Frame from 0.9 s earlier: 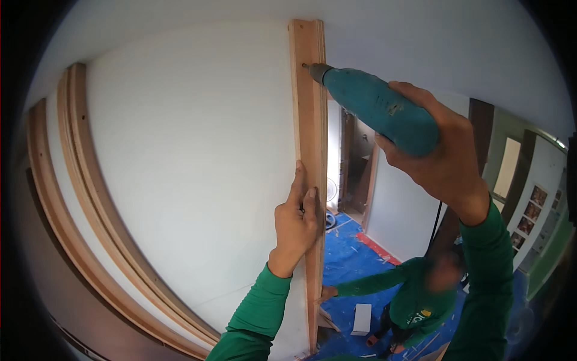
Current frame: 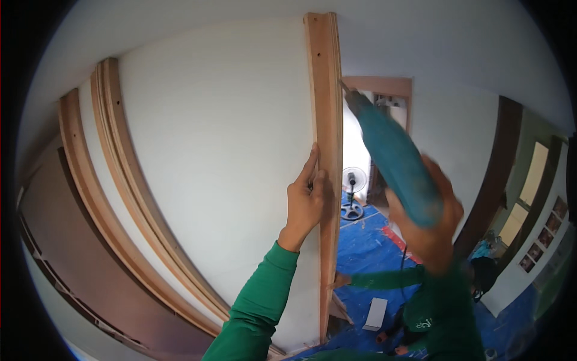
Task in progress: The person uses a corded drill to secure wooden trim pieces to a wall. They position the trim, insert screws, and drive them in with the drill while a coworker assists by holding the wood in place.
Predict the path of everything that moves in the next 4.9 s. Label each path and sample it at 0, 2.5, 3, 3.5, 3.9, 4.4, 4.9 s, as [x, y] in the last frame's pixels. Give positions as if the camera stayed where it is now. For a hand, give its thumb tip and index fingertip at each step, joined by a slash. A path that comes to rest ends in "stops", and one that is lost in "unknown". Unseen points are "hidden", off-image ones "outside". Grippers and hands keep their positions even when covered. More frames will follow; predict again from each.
teal corded drill: [397, 158] outside outside stops
right hand: [396, 198]/[421, 161] outside outside outside outside outside outside

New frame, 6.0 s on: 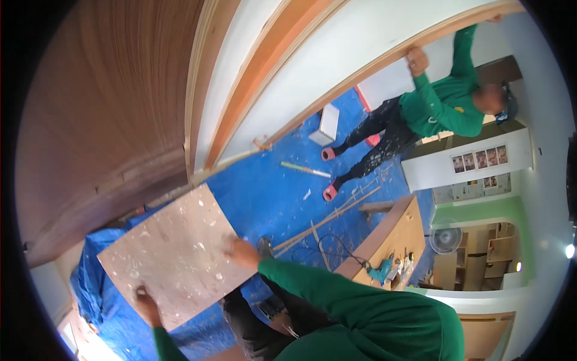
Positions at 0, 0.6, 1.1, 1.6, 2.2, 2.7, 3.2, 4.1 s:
teal corded drill: [383, 269] [383, 269] [383, 269] [383, 269] [383, 269] [365, 270] [374, 267] [410, 160]
paint-spattered wooden stool: [176, 257] [191, 243] stops
left hand: [139, 289]/[140, 289] [283, 258]/[290, 265] [341, 188]/[334, 200] [332, 183]/[329, 179] [374, 160]/[371, 169] [369, 192]/[361, 194] [356, 191]/[353, 198] [380, 101]/[381, 112]
right hand: [220, 253]/[226, 242] [292, 279]/[286, 273] [339, 245]/[330, 240] [359, 184]/[361, 184] [382, 201]/[376, 206] [344, 273]/[347, 274] [366, 275]/[366, 273] [413, 183]/[409, 169]

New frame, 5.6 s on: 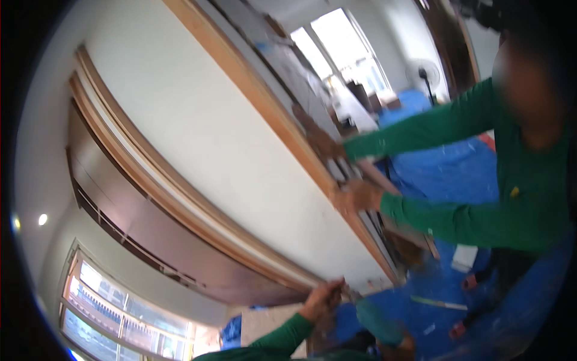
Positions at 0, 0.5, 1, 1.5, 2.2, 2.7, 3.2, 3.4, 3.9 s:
teal corded drill: [377, 323] [373, 318] [368, 322] [358, 312] [337, 265] [328, 247] [323, 237] [327, 236] [329, 241]
dark screw: hidden [341, 280] [338, 280] [334, 259] [315, 193] [316, 180] [317, 174] [322, 177] [325, 179]
left hand: [339, 278]/[341, 285] [335, 270]/[337, 277] [333, 271]/[335, 277] [328, 249]/[335, 254] [314, 201]/[323, 203] [315, 183]/[328, 190] [313, 180]/[327, 188] [322, 211]/[336, 220] [330, 259]/[354, 251]
right hand: [380, 341]/[391, 323] [382, 342]/[395, 318] [378, 344]/[392, 320] [355, 342]/[382, 314] [348, 253]/[348, 237] [338, 283]/[360, 255] [331, 278]/[356, 249] [334, 278]/[360, 250] [333, 280]/[361, 253]

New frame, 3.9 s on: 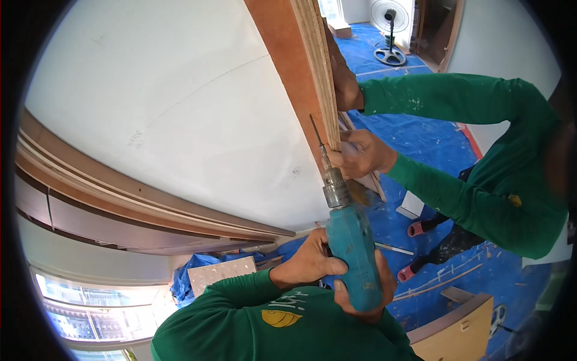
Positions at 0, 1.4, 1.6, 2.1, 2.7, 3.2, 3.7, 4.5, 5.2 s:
teal corded drill: [352, 251] [352, 246] [354, 248] [353, 244] [355, 233] [355, 224] [357, 225] [368, 296] [370, 298]
dark screw: [316, 128] [316, 128] [316, 127] [318, 126] [319, 121] [319, 115] [322, 119] [302, 109] [302, 109]
left hand: [346, 268]/[362, 242] [314, 153]/[312, 158] [319, 155]/[314, 160] [319, 154]/[314, 161] [320, 154]/[316, 162] [321, 153]/[317, 164] [320, 154]/[315, 164] [301, 241]/[299, 246] [287, 326]/[282, 327]
right hand: [337, 281]/[377, 250] [343, 273]/[380, 251] [343, 275]/[379, 255] [344, 268]/[376, 250] [342, 260]/[375, 241] [342, 254]/[375, 232] [345, 252]/[373, 231] [359, 314]/[382, 288] [369, 305]/[373, 289]

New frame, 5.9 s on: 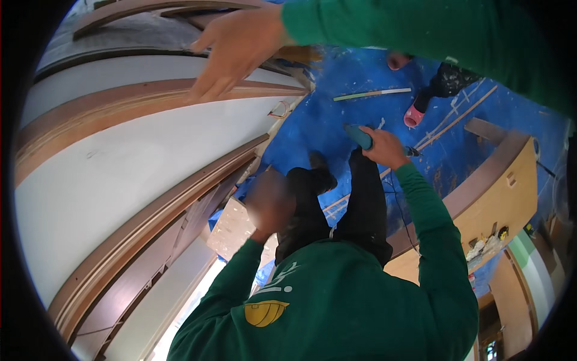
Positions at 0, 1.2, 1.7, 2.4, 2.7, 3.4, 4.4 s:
teal corded drill: [360, 137] [352, 109] [350, 114] [356, 107] stops
left hand: [291, 203]/[286, 206] [264, 99]/[263, 101] [258, 104]/[257, 101] [253, 105]/[251, 105] [246, 110]/[243, 109] [254, 110]/[251, 108] [245, 121]/[243, 121]
right hand: [367, 149]/[362, 127] [359, 118]/[355, 103] [354, 117]/[352, 111] [323, 101]/[321, 89] [309, 102]/[305, 90] [315, 70]/[321, 78] [309, 96]/[307, 87]

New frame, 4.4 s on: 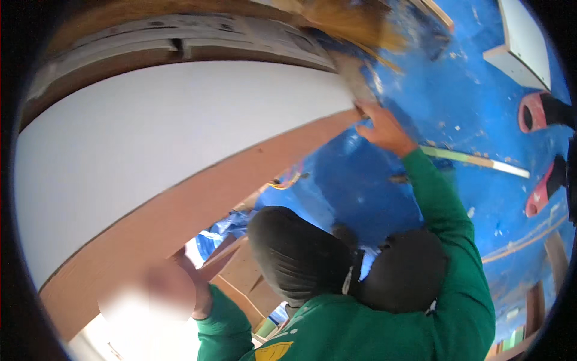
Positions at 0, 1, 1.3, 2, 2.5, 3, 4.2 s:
teal corded drill: [442, 173] [442, 173] [432, 177] [445, 190] [493, 228] [461, 236] [428, 220]
dark screw: hidden hidden hidden hidden hidden [397, 175] [380, 164]
left hand: [145, 238]/[143, 233] [176, 194]/[187, 190] [356, 195]/[365, 205] [383, 188]/[392, 189] [403, 192]/[411, 201] [389, 180]/[396, 168] [371, 155]/[376, 158]
right hand: [361, 125]/[361, 102] [418, 186]/[428, 169] [437, 207]/[454, 194] [451, 218]/[457, 210] [481, 262]/[485, 250] [450, 266]/[461, 248] [421, 250]/[437, 228]

